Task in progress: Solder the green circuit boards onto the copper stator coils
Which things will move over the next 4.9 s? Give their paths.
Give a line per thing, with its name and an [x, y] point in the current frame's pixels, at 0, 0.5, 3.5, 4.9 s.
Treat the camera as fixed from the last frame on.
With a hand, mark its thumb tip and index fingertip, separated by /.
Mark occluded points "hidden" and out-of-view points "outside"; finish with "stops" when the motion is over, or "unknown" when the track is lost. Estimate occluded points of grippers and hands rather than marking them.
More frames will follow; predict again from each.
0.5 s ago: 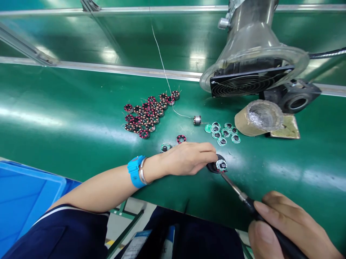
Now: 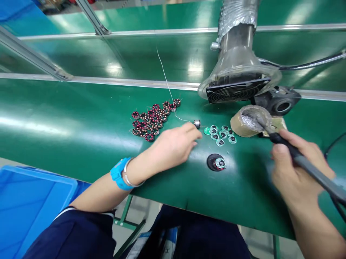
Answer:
soldering iron: [276, 195] [300, 188] [266, 189] [242, 181]
silver solder wire: [166, 79] [161, 83] [175, 99] [175, 99]
left hand: [194, 141]/[199, 138] [182, 119]/[182, 120] [207, 160]/[213, 156] [212, 162]/[214, 163]

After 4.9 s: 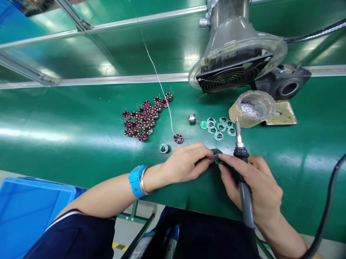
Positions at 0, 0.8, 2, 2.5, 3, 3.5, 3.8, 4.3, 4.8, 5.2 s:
soldering iron: [244, 180] [242, 181] [281, 193] [268, 206] [280, 193] [240, 179] [246, 176] [246, 171] [264, 200] [258, 210]
right hand: [225, 165]/[223, 154] [224, 166]/[223, 152] [257, 189]/[288, 168] [263, 206]/[257, 192] [257, 189]/[269, 170] [223, 166]/[219, 151] [222, 165]/[220, 147] [218, 167]/[224, 145] [248, 197]/[252, 173] [249, 206]/[240, 190]

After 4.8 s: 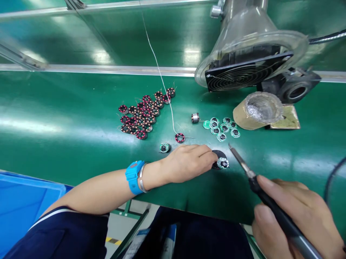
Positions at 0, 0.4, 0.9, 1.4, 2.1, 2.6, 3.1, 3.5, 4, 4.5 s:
soldering iron: [273, 209] [262, 216] [260, 216] [276, 212] [254, 183] [254, 188] [251, 184] [252, 185] [249, 191] [258, 194]
left hand: [212, 161]/[213, 159] [212, 161]/[213, 159] [213, 162]/[212, 160] [211, 160]/[211, 160] [210, 160]/[214, 160] [213, 162]/[213, 165] [206, 162]/[214, 165] [214, 171]/[213, 170] [213, 169]/[214, 169] [210, 167]/[211, 170]
right hand: [253, 203]/[262, 181] [251, 211]/[245, 196] [247, 212]/[242, 198] [260, 206]/[264, 197] [226, 167]/[232, 150] [227, 169]/[233, 156] [225, 168]/[230, 154] [225, 168]/[231, 153] [228, 172]/[227, 164] unknown

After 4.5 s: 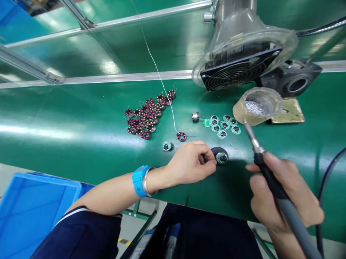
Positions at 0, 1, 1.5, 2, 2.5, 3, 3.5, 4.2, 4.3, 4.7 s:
soldering iron: [257, 186] [280, 190] [246, 177] [278, 189] [274, 204] [267, 204] [266, 204] [278, 203] [281, 203] [297, 196]

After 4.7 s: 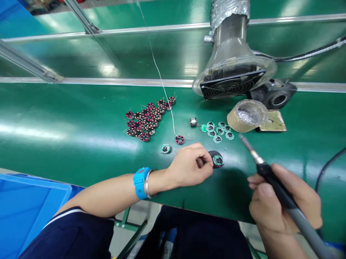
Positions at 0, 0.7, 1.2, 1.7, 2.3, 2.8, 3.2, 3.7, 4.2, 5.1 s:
soldering iron: [281, 191] [248, 175] [257, 169] [250, 166] [244, 168] [246, 166] [245, 166] [249, 166] [248, 171] [264, 186]
copper stator with green circuit board: [217, 160] [219, 163] [225, 160] [221, 161] [218, 162] [218, 161] [218, 162] [219, 163] [155, 153] [218, 162]
black round fixture disc: [214, 158] [214, 159] [216, 160] [211, 159] [214, 157] [215, 156] [216, 159] [227, 168] [223, 167] [236, 189]
left hand: [209, 166]/[210, 168] [208, 167]/[211, 167] [217, 165]/[217, 162] [213, 166]/[215, 159] [213, 164]/[213, 161] [213, 164]/[212, 159] [214, 166]/[216, 159] [220, 169]/[216, 166] [159, 158]/[153, 155] [220, 167]/[219, 158]
right hand: [261, 182]/[278, 168] [221, 167]/[225, 156] [227, 168]/[233, 153] [225, 168]/[230, 153] [222, 168]/[223, 154] [222, 167]/[222, 155] [221, 165]/[221, 155] [221, 173]/[222, 153] [224, 171]/[220, 154] [237, 167]/[231, 158]

